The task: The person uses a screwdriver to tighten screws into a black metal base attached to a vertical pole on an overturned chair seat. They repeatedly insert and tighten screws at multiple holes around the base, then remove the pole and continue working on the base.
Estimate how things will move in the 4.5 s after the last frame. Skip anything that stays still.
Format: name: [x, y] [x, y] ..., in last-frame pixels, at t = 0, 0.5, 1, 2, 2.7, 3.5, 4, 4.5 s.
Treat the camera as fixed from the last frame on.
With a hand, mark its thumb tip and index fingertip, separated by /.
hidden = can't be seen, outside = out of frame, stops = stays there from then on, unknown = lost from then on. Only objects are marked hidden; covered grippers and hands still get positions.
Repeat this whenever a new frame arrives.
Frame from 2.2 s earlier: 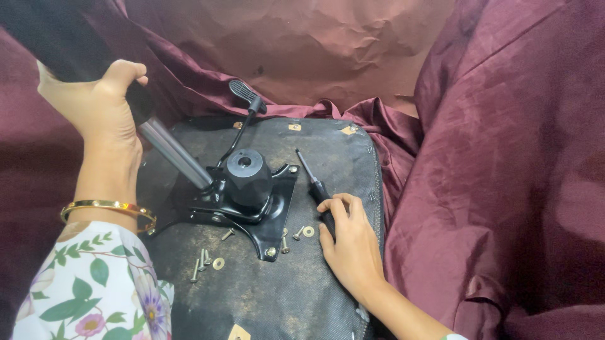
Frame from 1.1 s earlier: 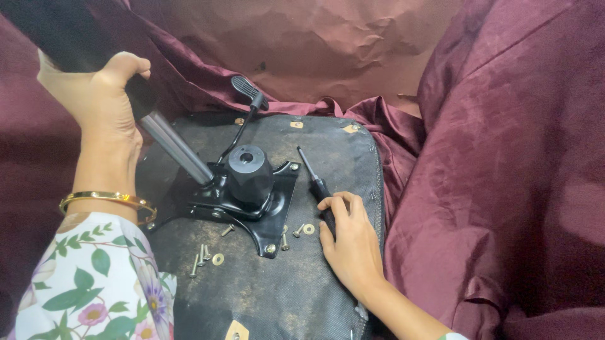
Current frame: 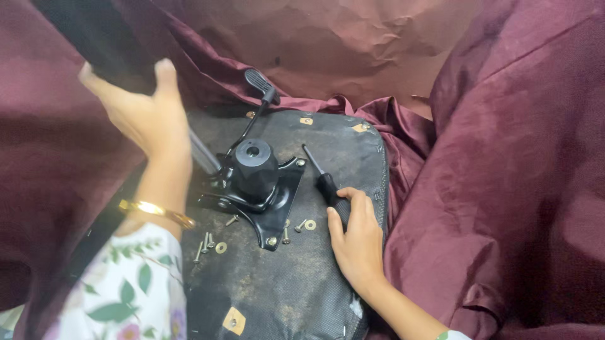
black-handled screwdriver: [327, 186] [382, 157] [340, 124] [321, 106] [311, 110] [311, 110] [300, 118] [307, 116]
left hand: [170, 73]/[100, 50] [343, 194]/[337, 167] [343, 196]/[311, 167] [343, 195]/[313, 168] [343, 193]/[312, 169] stops
right hand: [331, 209]/[344, 192] [397, 155]/[417, 144] [345, 107]/[366, 71] [315, 75]/[327, 50] [300, 85]/[329, 68] [312, 84]/[309, 58] [281, 96]/[280, 66] [296, 87]/[300, 68]

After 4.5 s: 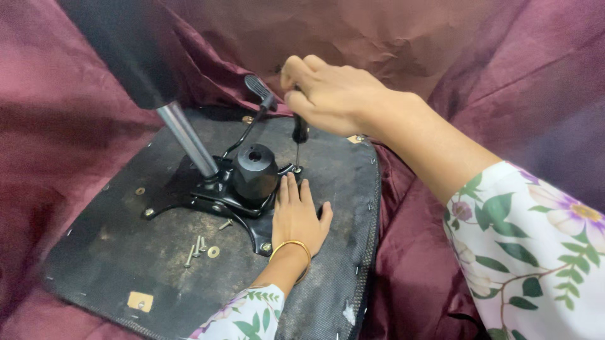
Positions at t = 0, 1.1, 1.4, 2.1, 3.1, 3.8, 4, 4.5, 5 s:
right hand: [292, 100]/[295, 82] [281, 119]/[267, 81] [274, 110]/[289, 89] [298, 107]/[293, 75] [290, 96]/[296, 72] [298, 110]/[304, 81] [284, 104]/[318, 79] [281, 120]/[286, 87] [278, 122]/[273, 97]

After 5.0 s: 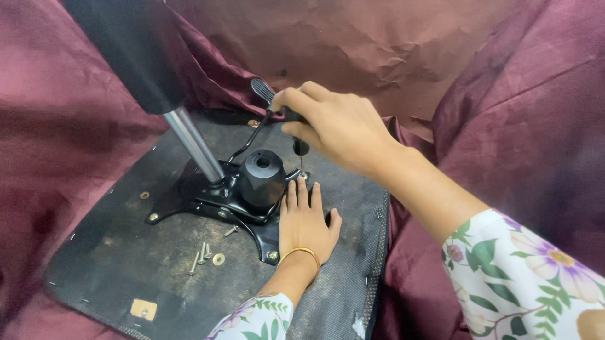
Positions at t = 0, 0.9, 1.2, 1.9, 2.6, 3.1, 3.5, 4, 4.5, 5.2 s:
black-handled screwdriver: [301, 144] [312, 134] [310, 134] [306, 135] [317, 136] [317, 142] [307, 132] [309, 136] [299, 123] [297, 145]
left hand: [333, 211]/[312, 183] [334, 211]/[312, 184] [335, 211]/[313, 185] [334, 212]/[312, 184] [333, 212]/[312, 184] [333, 212]/[311, 185] [333, 212]/[312, 184] [330, 203]/[302, 172] [320, 120]/[278, 66] [308, 136]/[308, 116]
right hand: [287, 130]/[282, 104] [302, 110]/[317, 81] [307, 118]/[323, 90] [297, 126]/[319, 88] [317, 131]/[322, 100] [322, 134]/[317, 104] [301, 116]/[310, 98] [295, 123]/[312, 96] [301, 118]/[302, 95] [278, 105]/[298, 93]

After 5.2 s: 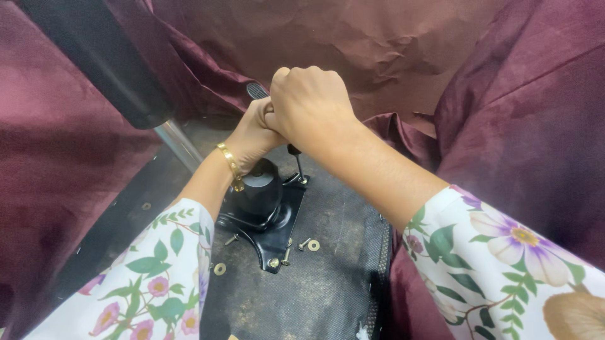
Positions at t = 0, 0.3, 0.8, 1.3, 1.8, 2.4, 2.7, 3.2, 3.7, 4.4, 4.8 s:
black-handled screwdriver: [294, 147] [300, 142] [298, 139] [297, 141] [295, 133] [295, 139] [307, 143] [348, 216] [336, 218] [334, 223] [334, 215]
office chair seat with metal base and pole: [233, 224] [233, 224] [233, 224] [233, 224] [233, 224] [233, 224] [233, 224] [243, 217] [230, 224] [217, 229] [192, 226]
left hand: [304, 137]/[304, 117] [311, 132]/[299, 108] [311, 126]/[300, 111] [304, 136]/[307, 119] [310, 131]/[307, 122] [306, 127]/[291, 123] [328, 146]/[326, 148] [297, 162]/[289, 156] [281, 162]/[273, 160] [284, 150]/[283, 152] [262, 154]/[278, 148]
right hand: [272, 109]/[292, 95] [292, 112]/[299, 87] [282, 115]/[301, 87] [274, 109]/[301, 89] [285, 104]/[281, 85] [272, 97]/[295, 81] [296, 102]/[328, 84] [344, 247]/[366, 221] [338, 240]/[357, 225] [335, 246]/[358, 231] [329, 238]/[355, 230]

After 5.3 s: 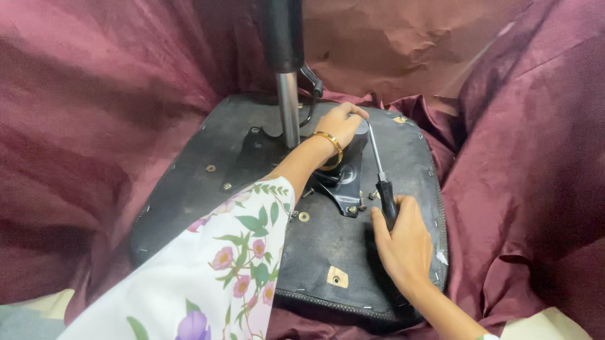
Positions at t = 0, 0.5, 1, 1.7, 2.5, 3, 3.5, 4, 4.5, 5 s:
black-handled screwdriver: [385, 189] [361, 213] [344, 218] [341, 220] [342, 216] [343, 216] [344, 215] [341, 215] [339, 214] [346, 218]
office chair seat with metal base and pole: [298, 180] [306, 171] [333, 175] [331, 178] [317, 167] [316, 170] [315, 171] [330, 178] stops
left hand: [356, 118]/[364, 117] [335, 117]/[335, 118] [381, 79]/[364, 74] [373, 82]/[367, 89] [380, 82]/[353, 58] [392, 37]/[372, 25] [391, 44]/[383, 50] [318, 136]/[307, 117] [311, 176]/[303, 146] [309, 174]/[303, 145]
right hand: [376, 210]/[395, 206] [359, 237]/[371, 230] [350, 234]/[362, 221] [350, 240]/[365, 227] [355, 234]/[367, 220] [357, 233]/[371, 221] [358, 232]/[371, 220] [358, 232]/[369, 219] [361, 232]/[371, 219] [427, 203]/[452, 192]

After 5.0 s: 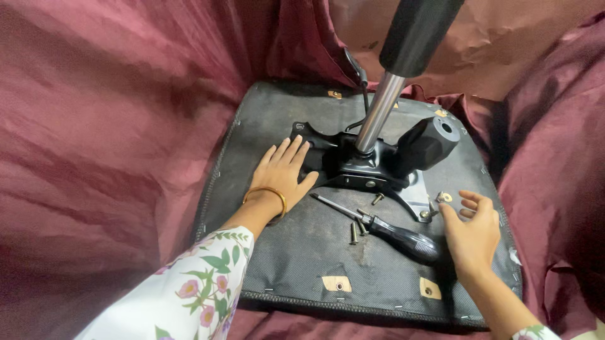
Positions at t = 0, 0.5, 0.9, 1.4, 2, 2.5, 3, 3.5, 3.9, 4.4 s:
silver screw: [440, 196] [437, 202] [360, 198] [312, 146] [298, 125] [298, 126] [298, 125] hidden hidden hidden
left hand: [315, 174]/[305, 141] [306, 169]/[299, 151] [346, 207]/[348, 181] [311, 148]/[308, 140] [297, 128]/[293, 121] [299, 130]/[297, 123] [293, 130]/[296, 121] [293, 129]/[298, 118] [296, 124]/[298, 121] [299, 125]/[302, 122]
right hand: [442, 204]/[464, 193] [439, 205]/[445, 200] [359, 208]/[367, 200] [343, 212]/[346, 208] [335, 220]/[337, 215] [335, 223]/[337, 215] [336, 227]/[338, 217] stops

